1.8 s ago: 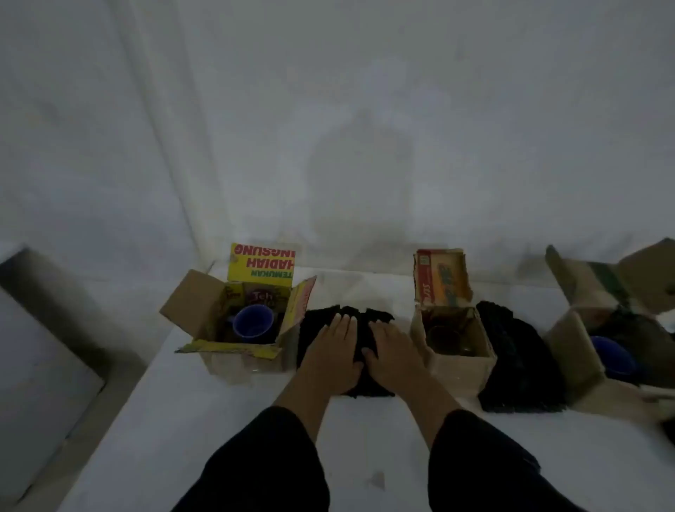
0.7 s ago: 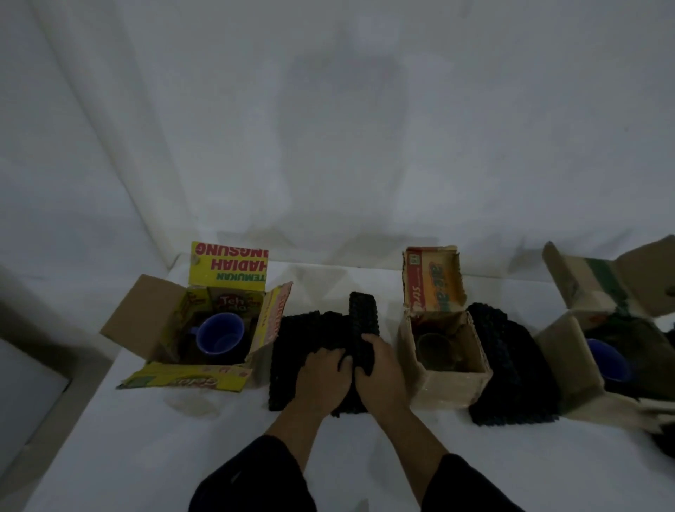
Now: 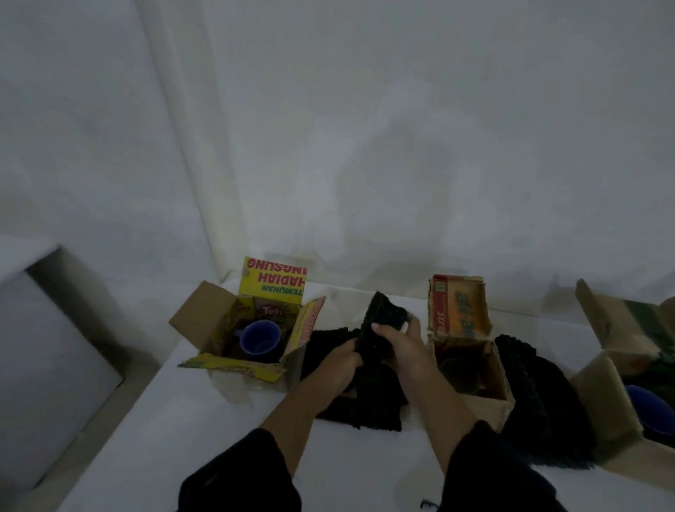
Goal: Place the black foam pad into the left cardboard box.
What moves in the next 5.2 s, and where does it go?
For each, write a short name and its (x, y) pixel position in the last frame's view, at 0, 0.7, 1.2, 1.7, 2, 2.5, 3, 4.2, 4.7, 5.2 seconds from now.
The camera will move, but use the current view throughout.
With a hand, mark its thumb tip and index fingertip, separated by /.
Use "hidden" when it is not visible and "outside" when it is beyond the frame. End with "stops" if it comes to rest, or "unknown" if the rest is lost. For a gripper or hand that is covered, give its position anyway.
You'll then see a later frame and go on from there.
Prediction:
folded black foam pad: (378, 329) (266, 279) (256, 304) (260, 311) (257, 312) (262, 315) stops
folded black foam pad: hidden hidden hidden hidden hidden hidden hidden (361, 361) (367, 344) (381, 335)
left hand: (369, 350)/(375, 340) (245, 287)/(245, 277) (241, 300)/(249, 301) (243, 319)/(236, 323) (242, 318)/(237, 323) (242, 300)/(257, 287) (336, 319)/(339, 281) (345, 396)/(340, 367) (365, 361)/(356, 368) (362, 367)/(368, 346)
right hand: (372, 324)/(392, 309) (300, 285)/(294, 276) (289, 306)/(282, 306) (287, 326)/(285, 327) (278, 320)/(271, 304) (287, 303)/(281, 284) (354, 317)/(359, 286) (353, 389)/(368, 373) (365, 371)/(369, 362) (371, 346)/(367, 345)

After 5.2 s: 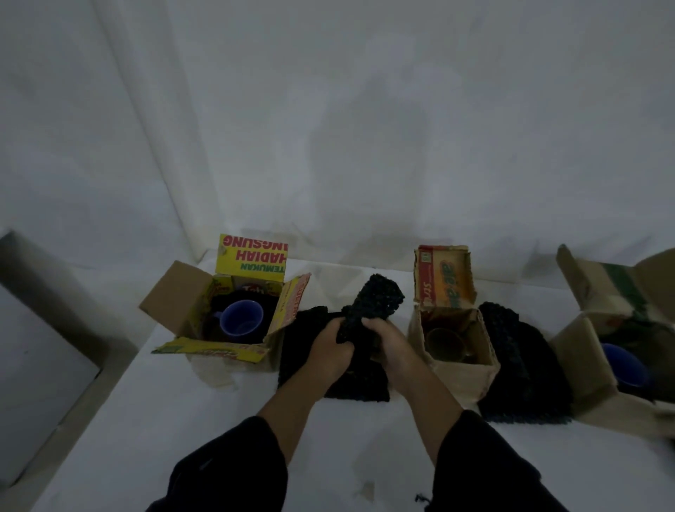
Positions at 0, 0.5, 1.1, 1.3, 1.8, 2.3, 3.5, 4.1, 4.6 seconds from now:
folded black foam pad: (369, 308) (331, 296) (232, 283) (222, 289) (208, 297) (211, 310) (209, 316) stops
left hand: (350, 342)/(355, 321) (297, 304)/(296, 287) (202, 289)/(210, 283) (201, 304)/(214, 302) (202, 318)/(196, 324) (209, 327)/(194, 341) (269, 307)/(280, 281) (347, 353)/(346, 314) (315, 373)/(303, 341)
right hand: (359, 321)/(355, 319) (348, 297)/(343, 273) (277, 272)/(258, 275) (249, 271)/(240, 272) (227, 295)/(224, 290) (223, 314)/(232, 312) (309, 293)/(304, 267) (359, 347)/(359, 319) (324, 361)/(333, 338)

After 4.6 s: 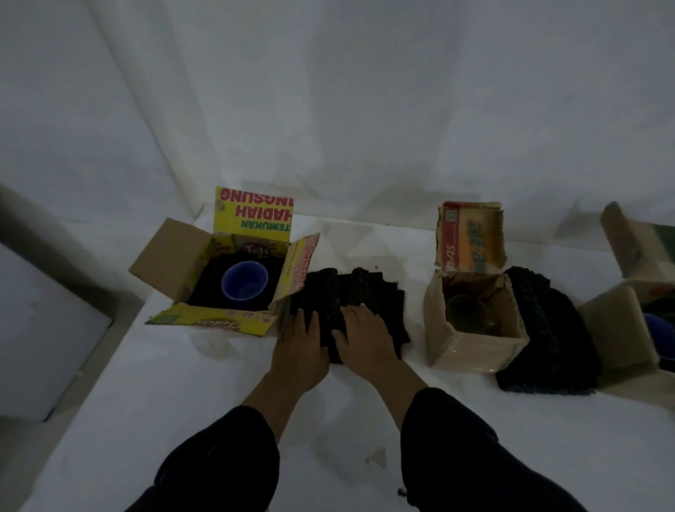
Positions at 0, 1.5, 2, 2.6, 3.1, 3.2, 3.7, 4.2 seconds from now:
folded black foam pad: (359, 296) (356, 297) (349, 269) (243, 267) (244, 295) (244, 297) (245, 305) (239, 307)
left hand: (324, 340)/(312, 305) (334, 329)/(339, 288) (323, 305)/(328, 275) (190, 284)/(219, 264) (209, 291)/(232, 291) (212, 292)/(234, 292) (216, 300)/(227, 300) (208, 294)/(212, 293)
right hand: (334, 328)/(344, 303) (351, 312)/(361, 286) (356, 273)/(358, 245) (270, 265)/(277, 259) (270, 279)/(256, 280) (268, 284)/(258, 287) (271, 298)/(271, 299) (273, 307)/(273, 313)

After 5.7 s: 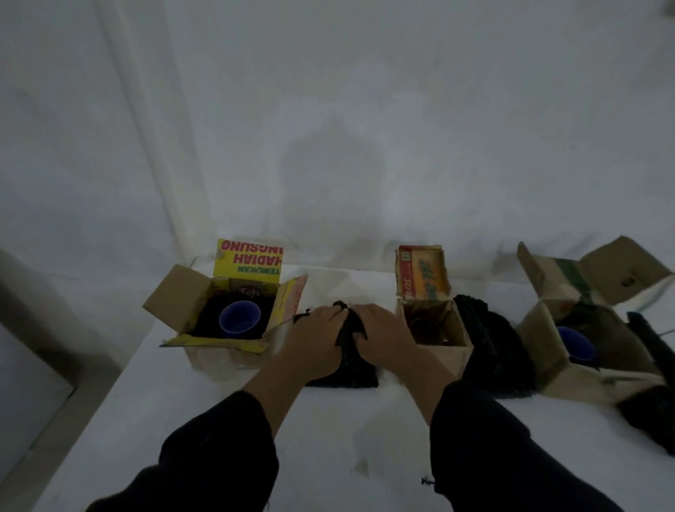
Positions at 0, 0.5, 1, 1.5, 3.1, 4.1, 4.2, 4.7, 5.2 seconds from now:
folded black foam pad: (347, 327) (347, 327) (347, 327) (346, 318) (266, 278) (262, 320) (262, 322) (260, 325) (266, 313)
left hand: (341, 339)/(343, 308) (334, 358)/(327, 330) (321, 351)/(330, 349) (343, 335)/(340, 342) (253, 291)/(252, 290) (263, 342)/(253, 354) (267, 341)/(252, 350) (262, 336)/(251, 350) (264, 310)/(259, 305)
right hand: (356, 329)/(354, 302) (345, 355)/(351, 333) (335, 335)/(347, 336) (342, 332)/(338, 331) (275, 278)/(267, 264) (264, 302)/(270, 306) (264, 309)/(271, 311) (261, 316)/(271, 319) (274, 295)/(271, 281)

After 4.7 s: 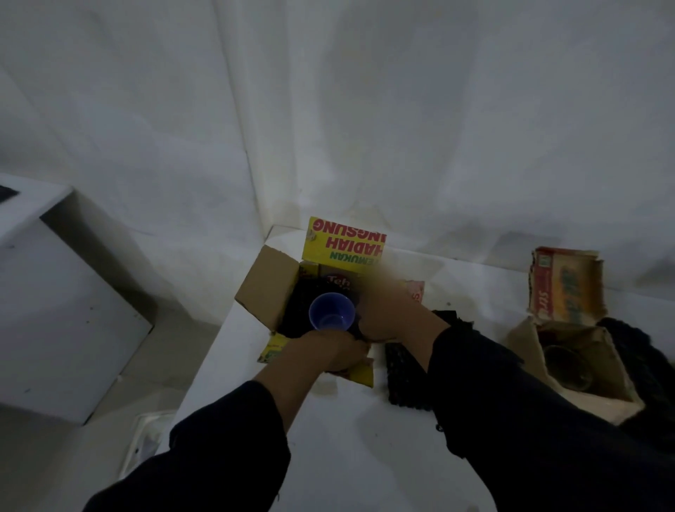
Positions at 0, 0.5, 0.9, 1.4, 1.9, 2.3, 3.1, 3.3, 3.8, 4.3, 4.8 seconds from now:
folded black foam pad: (359, 329) (367, 317) (367, 317) (367, 317) (367, 317) (367, 317) (367, 317) (367, 317) (367, 317) hidden hidden
folded black foam pad: hidden hidden hidden hidden (444, 351) (451, 341) (476, 337) (483, 348) (473, 301) (360, 278) (331, 292)
left hand: (363, 345)/(352, 363) (377, 325)/(365, 312) (470, 331)/(457, 280) (457, 379)/(444, 335) (440, 374)/(421, 344) (443, 363)/(432, 334) (479, 373)/(465, 354) (474, 389)/(470, 355) (486, 349)/(460, 298) (332, 307)/(334, 279) (315, 298)/(312, 281)
right hand: (358, 318)/(373, 326) (384, 302)/(376, 280) (467, 314)/(463, 280) (473, 372)/(471, 337) (447, 384)/(450, 353) (458, 356)/(455, 349) (468, 346)/(476, 331) (477, 351)/(474, 330) (479, 316)/(478, 297) (375, 291)/(367, 267) (347, 308)/(338, 280)

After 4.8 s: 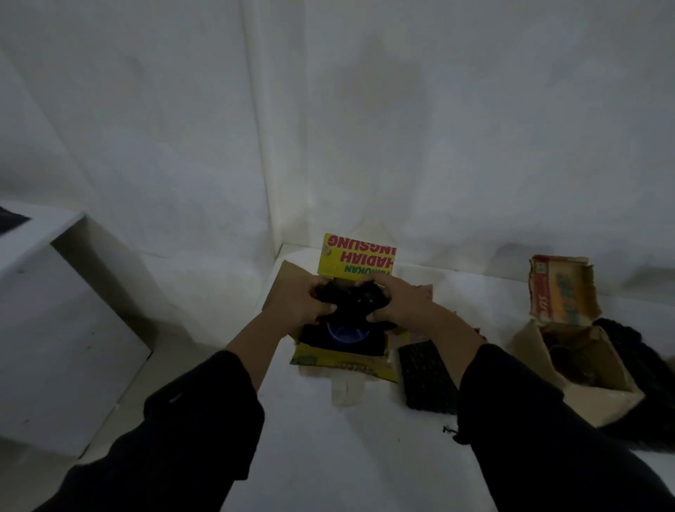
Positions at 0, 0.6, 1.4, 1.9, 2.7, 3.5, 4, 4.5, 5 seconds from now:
folded black foam pad: (351, 302) (353, 337) (356, 349) (362, 346) (349, 347) (349, 347) (349, 347) hidden hidden
flat black foam sheets: (432, 375) (432, 375) (432, 375) (432, 375) (432, 375) (440, 373) (454, 401) (508, 403) (417, 331)
left hand: (337, 308)/(333, 293) (324, 333)/(335, 333) (341, 342)/(324, 347) (345, 324)/(346, 320) (497, 367)/(491, 322) (432, 392)/(421, 378) (438, 430)/(422, 393) (486, 443)/(481, 394) (379, 361)/(378, 317)
right hand: (367, 316)/(357, 291) (375, 335)/(351, 325) (385, 351)/(389, 358) (385, 329)/(363, 328) (497, 365)/(492, 327) (473, 393)/(474, 382) (514, 435)/(506, 425) (578, 456)/(576, 457) (482, 382)/(475, 378)

